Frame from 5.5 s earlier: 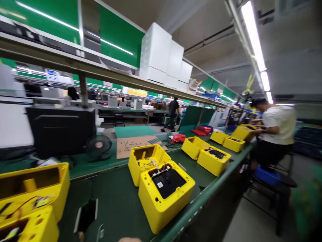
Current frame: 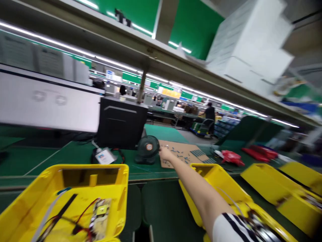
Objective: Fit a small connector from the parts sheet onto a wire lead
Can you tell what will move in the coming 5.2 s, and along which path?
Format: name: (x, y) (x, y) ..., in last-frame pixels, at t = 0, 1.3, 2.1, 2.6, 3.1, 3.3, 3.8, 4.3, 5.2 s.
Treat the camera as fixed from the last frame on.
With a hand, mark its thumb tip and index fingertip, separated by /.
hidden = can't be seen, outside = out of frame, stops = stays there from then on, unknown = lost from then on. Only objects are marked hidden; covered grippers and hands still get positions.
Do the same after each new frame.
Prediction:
right hand: (157, 155)/(160, 153) outside/(186, 228) (192, 231)/outside (192, 228)/outside (194, 224)/outside (194, 223)/(193, 241) (186, 232)/(182, 239) (187, 225)/(186, 232) (191, 231)/outside

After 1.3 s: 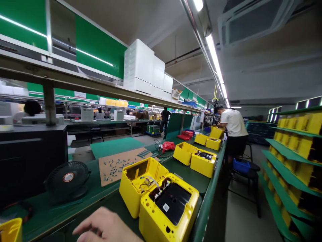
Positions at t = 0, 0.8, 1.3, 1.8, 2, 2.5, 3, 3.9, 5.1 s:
right hand: outside/(74, 234) (99, 230)/outside (97, 228)/outside (99, 223)/(101, 241) (100, 222)/(101, 238) (89, 235)/outside (92, 229)/(97, 235) (95, 232)/outside (92, 232)/outside

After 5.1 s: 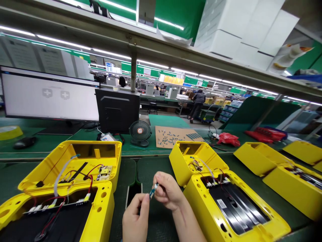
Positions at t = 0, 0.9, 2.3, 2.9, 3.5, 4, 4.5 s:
small green circuit board with connector: (153, 191) (145, 188) (150, 194) (146, 196) (145, 195) (146, 192) (146, 195)
left hand: (149, 197)/(150, 203) (145, 192)/(146, 194) (145, 193)/(147, 203) (142, 194)/(145, 200) (141, 192)/(144, 199) (142, 193)/(144, 201) (142, 195)/(146, 204)
right hand: (156, 175)/(156, 183) (146, 185)/(145, 187) (153, 181)/(151, 188) (155, 175)/(155, 181) (145, 187)/(147, 190) (148, 182)/(145, 188) (148, 182)/(147, 190)

